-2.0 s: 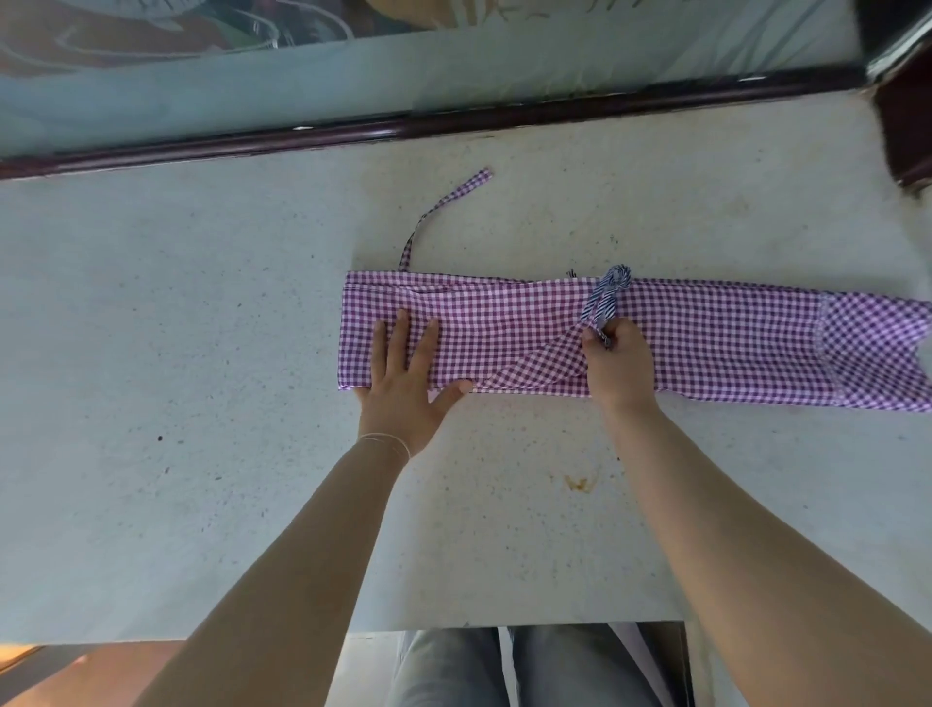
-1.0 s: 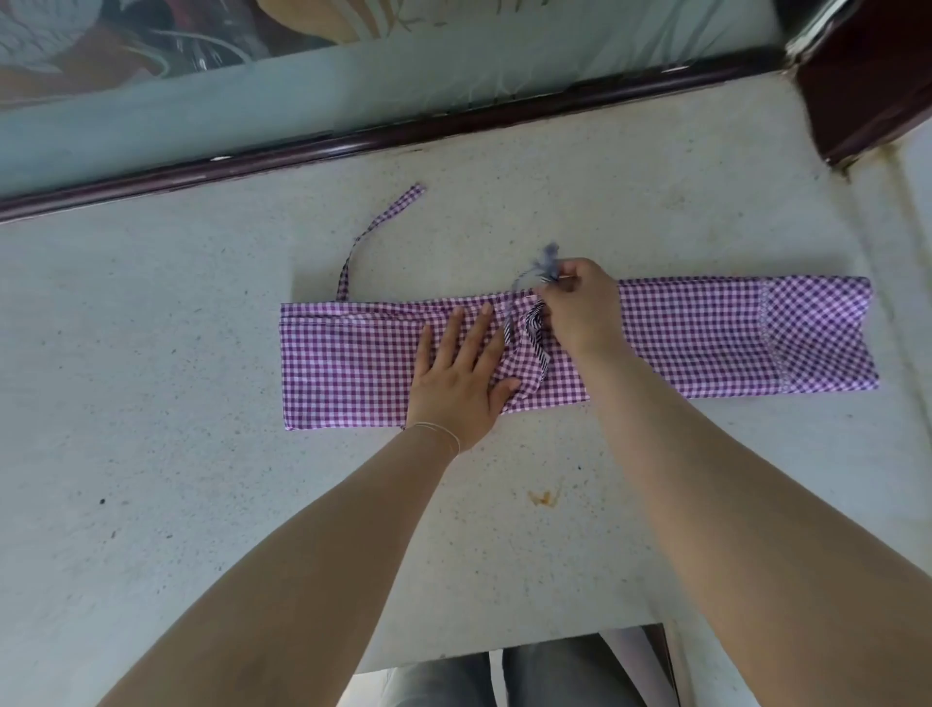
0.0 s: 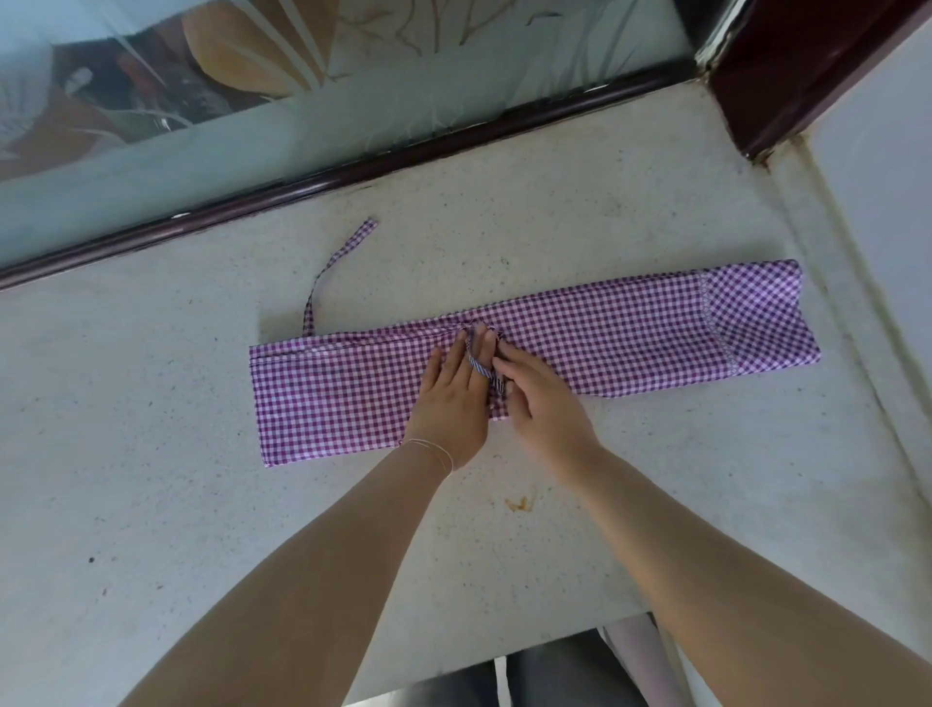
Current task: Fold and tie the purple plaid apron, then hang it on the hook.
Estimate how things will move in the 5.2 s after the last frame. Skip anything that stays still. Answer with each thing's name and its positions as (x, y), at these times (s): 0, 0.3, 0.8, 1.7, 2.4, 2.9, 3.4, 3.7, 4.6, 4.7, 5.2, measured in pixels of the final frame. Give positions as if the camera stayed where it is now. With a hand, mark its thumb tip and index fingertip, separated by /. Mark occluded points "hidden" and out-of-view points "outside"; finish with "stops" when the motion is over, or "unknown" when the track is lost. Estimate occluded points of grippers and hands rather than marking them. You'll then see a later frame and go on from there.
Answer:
purple plaid apron: (539, 353) (540, 352) (558, 349) (433, 351) (399, 363) (391, 372) (380, 382) (379, 384) (380, 389) (379, 387) (387, 387)
left hand: (481, 388)/(482, 333) (526, 380)/(505, 327) (550, 371)/(543, 324) (441, 354)/(464, 341) (257, 359)/(336, 365) (283, 373)/(279, 392) (268, 402)/(273, 370) (286, 358)/(229, 338) (263, 355)/(243, 322) (333, 360)/(330, 325) (356, 401)/(347, 357)
right hand: (506, 381)/(495, 342) (609, 382)/(603, 392) (638, 319)/(633, 318) (438, 363)/(454, 328) (385, 428)/(375, 375) (367, 440)/(349, 394) (393, 377)/(398, 342) (386, 412)/(400, 364) (392, 409)/(405, 345) (393, 409)/(407, 345) (404, 373)/(411, 325)

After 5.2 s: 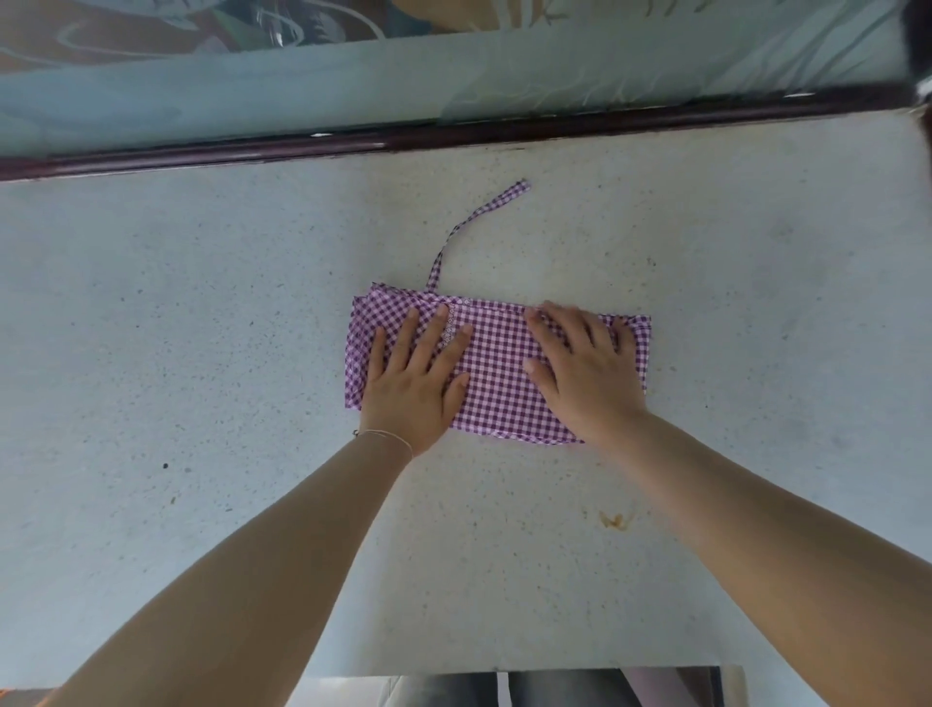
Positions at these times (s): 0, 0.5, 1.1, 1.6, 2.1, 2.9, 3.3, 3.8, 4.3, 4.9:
purple plaid apron: (498, 367) (477, 410) (471, 417) (473, 409) (480, 371) (478, 343) (477, 353) (480, 366) (478, 374) (479, 383)
left hand: (464, 374)/(459, 326) (468, 378)/(473, 352) (462, 425)/(489, 385) (411, 455)/(443, 419) (426, 447)/(437, 396) (457, 367)/(424, 338) (460, 405)/(440, 393) (445, 392)/(444, 401) (434, 389)/(425, 365) (436, 397)/(450, 368)
right hand: (525, 357)/(536, 308) (505, 464)/(518, 415) (528, 491)/(481, 454) (516, 520)/(492, 435) (531, 414)/(530, 393) (508, 349)/(501, 361) (520, 386)/(504, 374) (509, 413)/(514, 430) (514, 429)/(536, 373) (496, 464)/(488, 442)

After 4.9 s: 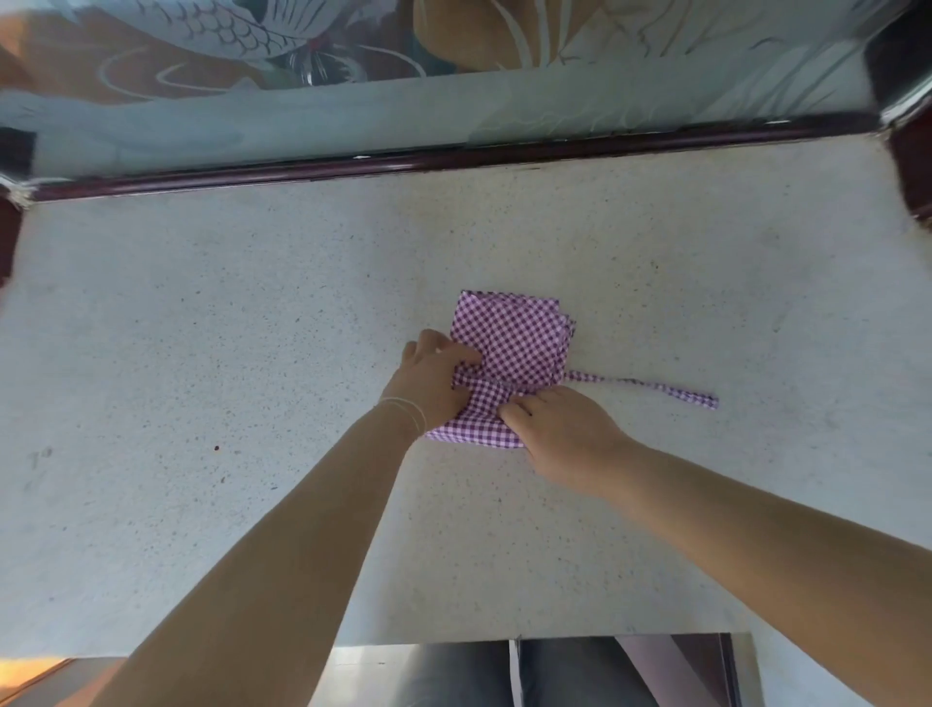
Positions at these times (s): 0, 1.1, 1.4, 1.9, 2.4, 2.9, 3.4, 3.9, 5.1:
purple plaid apron: (504, 369) (507, 354) (507, 346) (512, 437) (518, 476) (638, 571) (685, 544) outside hidden
left hand: (465, 382)/(477, 358) (490, 323)/(444, 290) (478, 321)/(456, 303) (491, 385)/(470, 372) (516, 413)/(500, 399) (693, 558)/(663, 349) (673, 596)/(601, 426) (638, 671)/outside unknown
right hand: (520, 440)/(512, 420) (542, 336)/(556, 308) (502, 340)/(522, 301) (480, 419)/(527, 382) (489, 463)/(515, 428) (623, 532)/(620, 432) outside unknown

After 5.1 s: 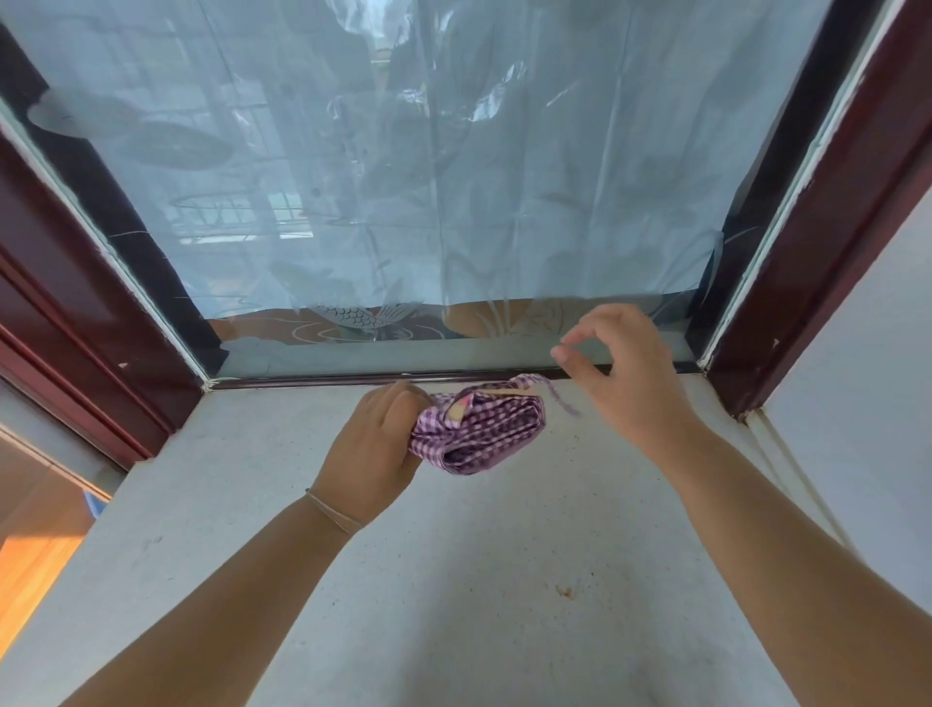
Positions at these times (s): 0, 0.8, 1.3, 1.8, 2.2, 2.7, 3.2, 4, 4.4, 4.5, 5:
purple plaid apron: (473, 427) (467, 412) (455, 395) (466, 401) (472, 382) (437, 390) (444, 383) (442, 408) (457, 401) (460, 405) (493, 386)
left hand: (449, 416)/(430, 411) (437, 400)/(438, 394) (422, 375)/(420, 367) (435, 382)/(441, 352) (425, 364)/(444, 346) (430, 378)/(428, 340) (440, 371)/(428, 333) (423, 373)/(429, 373) (440, 352)/(445, 358) (451, 348)/(458, 363) (466, 372)/(460, 369)
right hand: (554, 352)/(565, 354) (533, 363)/(521, 379) (503, 383)/(506, 384) (506, 336)/(491, 373) (545, 361)/(527, 335) (477, 383)/(496, 377) (522, 371)/(507, 343) (629, 320)/(586, 327) (552, 347)/(562, 346) (497, 379)/(511, 359) (521, 346)/(536, 352)

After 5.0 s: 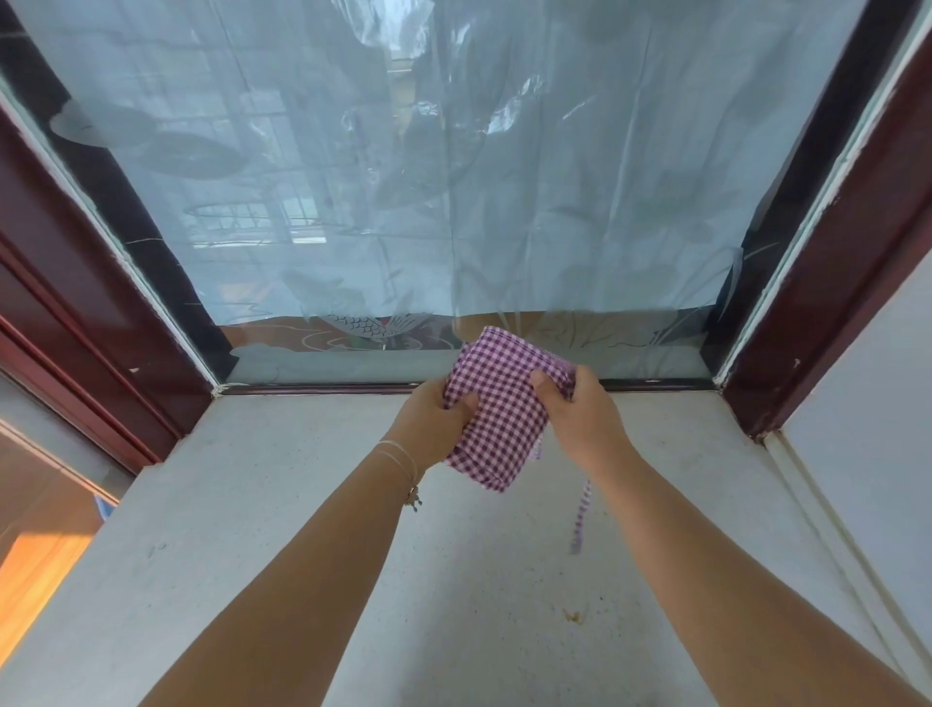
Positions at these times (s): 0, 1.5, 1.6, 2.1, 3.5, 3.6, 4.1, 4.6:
purple plaid apron: (502, 405) (478, 376) (477, 358) (538, 472) (527, 456) (523, 451) (535, 421) (542, 426)
left hand: (475, 391)/(469, 387) (433, 348)/(453, 376) (434, 339)/(460, 365) (535, 394)/(561, 402) (507, 381)/(504, 412) (510, 378)/(514, 410) (522, 340)/(531, 375) (526, 337)/(525, 372)
right hand: (532, 366)/(547, 371) (558, 345)/(543, 376) (533, 367)/(529, 389) (538, 400)/(538, 427) (520, 389)/(529, 397) (526, 375)/(536, 376) (540, 375)/(542, 378) (548, 373)/(531, 368)

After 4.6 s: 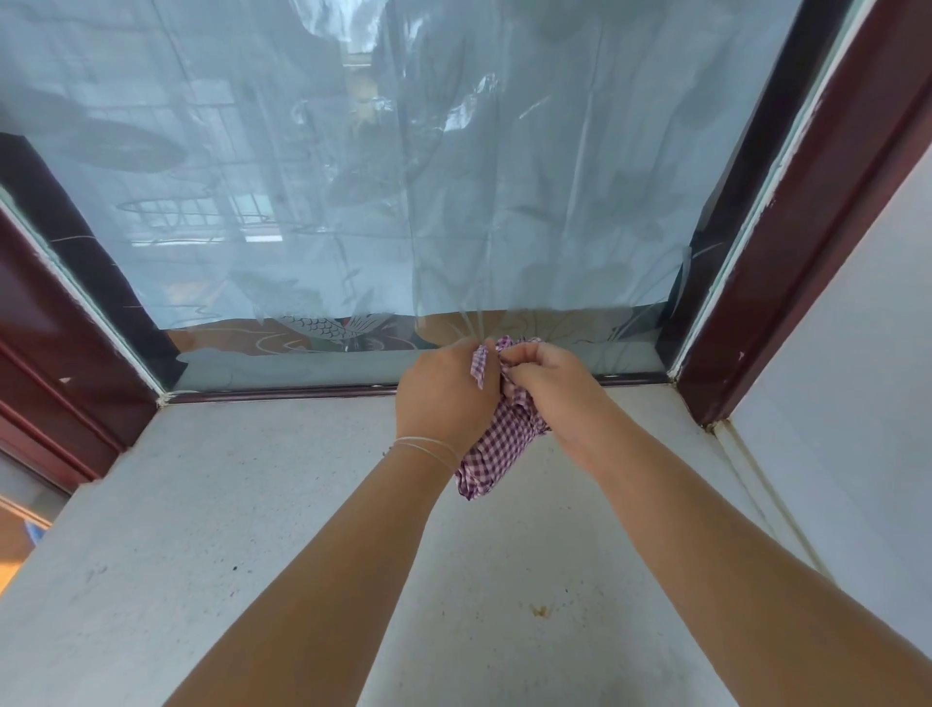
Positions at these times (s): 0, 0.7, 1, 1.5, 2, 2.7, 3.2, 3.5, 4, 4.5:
purple plaid apron: (502, 426) (493, 410) (493, 399) (500, 404) (498, 412) (473, 428) (498, 466) (502, 451) (512, 439) (522, 441)
left hand: (485, 337)/(485, 372) (454, 320)/(457, 366) (441, 311)/(463, 351) (462, 310)/(491, 340) (436, 328)/(478, 345) (471, 331)/(472, 338) (505, 396)/(499, 402) (493, 373)/(495, 376) (494, 385)/(500, 373) (492, 347)/(500, 346)
right hand: (507, 372)/(490, 368) (500, 368)/(499, 365) (526, 346)/(513, 348) (566, 338)/(548, 349) (561, 338)/(542, 350) (522, 323)/(518, 327) (490, 348)/(493, 354) (485, 343)/(496, 340) (495, 367)/(505, 409) (504, 353)/(495, 362)

